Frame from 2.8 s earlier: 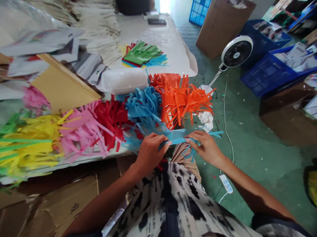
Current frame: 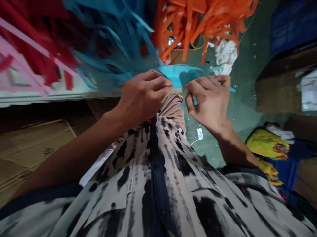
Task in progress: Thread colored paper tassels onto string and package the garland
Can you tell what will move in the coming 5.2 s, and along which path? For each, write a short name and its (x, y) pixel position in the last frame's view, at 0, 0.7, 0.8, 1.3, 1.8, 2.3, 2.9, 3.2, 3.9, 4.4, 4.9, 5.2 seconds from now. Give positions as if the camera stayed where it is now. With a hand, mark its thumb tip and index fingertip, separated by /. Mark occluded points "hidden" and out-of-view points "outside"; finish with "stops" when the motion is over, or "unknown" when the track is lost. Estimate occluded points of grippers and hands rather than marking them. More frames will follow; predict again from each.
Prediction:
light blue fringed paper tassel: (177, 75) (175, 78) (175, 77) (170, 82) (169, 82) (169, 82) (169, 80) (179, 78) (170, 77) (170, 77) (174, 77) (171, 77)
left hand: (171, 92)/(173, 91) (170, 92)/(174, 89) (169, 93)/(173, 91) (164, 95)/(169, 91) (154, 80)/(149, 83) (153, 80)/(152, 78) (134, 88)/(146, 88) (159, 89)/(167, 86) (155, 74)/(152, 79) (161, 81)/(169, 77) (159, 82)/(163, 82) (159, 79)/(163, 78)
right hand: (188, 92)/(185, 91) (180, 98)/(178, 81) (179, 99)/(177, 83) (181, 94)/(177, 91) (185, 81)/(189, 84) (184, 78)/(189, 83) (195, 95)/(188, 83) (195, 93)/(189, 85) (185, 74)/(187, 77) (181, 80)/(175, 76) (187, 85)/(182, 80) (180, 81)/(180, 78)

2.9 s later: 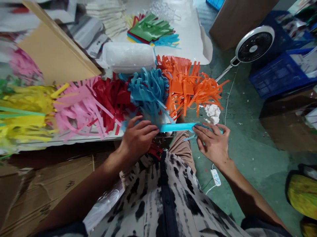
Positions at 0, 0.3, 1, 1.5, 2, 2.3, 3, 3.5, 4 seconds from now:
light blue fringed paper tassel: (176, 127) (183, 126) (177, 125) (177, 125) (179, 125) (178, 125) (176, 126) (172, 136) (156, 147)
left hand: (154, 133)/(161, 133) (170, 134)/(175, 131) (168, 124)/(165, 127) (171, 128)/(176, 125) (170, 129)/(173, 128) (170, 126)/(172, 125) (168, 128)/(172, 127) (169, 141)/(172, 139) (161, 142)/(161, 141)
right hand: (196, 136)/(190, 128) (195, 135)/(191, 130) (187, 123)/(189, 124) (185, 127)/(180, 124) (189, 130)/(185, 127) (184, 127)/(183, 125) (184, 129)/(178, 126) (181, 138)/(176, 136) (173, 138)/(165, 136)

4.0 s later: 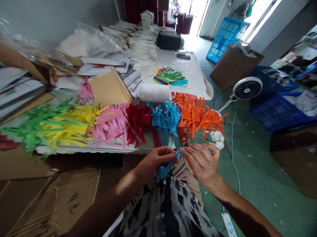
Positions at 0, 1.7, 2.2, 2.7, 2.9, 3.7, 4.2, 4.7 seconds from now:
light blue fringed paper tassel: (171, 160) (157, 157) (155, 156) (137, 149) (136, 145) (132, 143) (129, 154) (146, 148)
left hand: (177, 155)/(175, 156) (158, 160)/(156, 161) (152, 159)/(151, 159) (139, 145)/(139, 145) (138, 140)/(139, 141) (134, 136)/(134, 138) (134, 143)/(134, 143) (151, 147)/(149, 146)

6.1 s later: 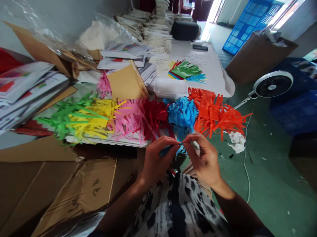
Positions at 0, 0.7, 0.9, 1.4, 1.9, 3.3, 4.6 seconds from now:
light blue fringed paper tassel: (176, 149) (178, 148) (177, 147) (188, 148) (250, 105) (224, 110) (224, 110)
left hand: (180, 146)/(180, 146) (180, 146)/(179, 147) (181, 145)/(180, 148) (188, 154)/(186, 161) (197, 160)/(199, 157) (169, 135)/(172, 137) (169, 121)/(177, 116)
right hand: (185, 143)/(184, 145) (186, 145)/(184, 144) (185, 145)/(184, 140) (203, 146)/(201, 147) (285, 111)/(276, 102) (178, 118)/(178, 119) (179, 118)/(178, 118)

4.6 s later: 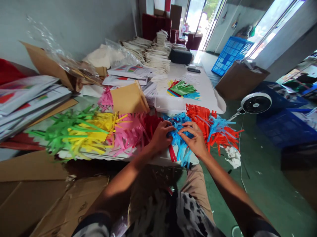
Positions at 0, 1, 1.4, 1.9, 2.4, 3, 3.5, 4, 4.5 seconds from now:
light blue fringed paper tassel: (179, 129) (181, 128) (210, 124) (247, 157) (244, 180) (250, 225) outside outside (218, 148)
left hand: (169, 136)/(177, 131) (178, 139)/(174, 134) (180, 138)/(172, 130) (189, 131)/(189, 127) (236, 182)/(236, 180) (233, 191)/(223, 184) unknown
right hand: (179, 133)/(179, 133) (187, 128)/(187, 128) (239, 118)/(242, 118) (265, 163)/(273, 166) (254, 187)/(259, 188) (281, 232)/(260, 217) outside outside (256, 163)/(247, 149)

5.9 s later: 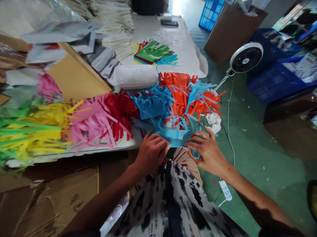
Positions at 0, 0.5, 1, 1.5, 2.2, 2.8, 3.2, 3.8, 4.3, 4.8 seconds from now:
left hand: (169, 146)/(170, 148) (170, 135)/(166, 139) (170, 135)/(162, 141) (166, 131)/(165, 128) (173, 149)/(179, 144) (174, 148)/(178, 145) (171, 140)/(168, 141) (169, 135)/(165, 136) (173, 142)/(178, 138) (173, 147)/(175, 142)
right hand: (188, 149)/(185, 149) (186, 137)/(187, 139) (186, 139)/(186, 141) (184, 139)/(186, 141) (185, 148)/(180, 144) (187, 148)/(181, 147) (188, 142)/(187, 141) (185, 137)/(187, 138) (185, 136)/(187, 137) (184, 145)/(181, 143)

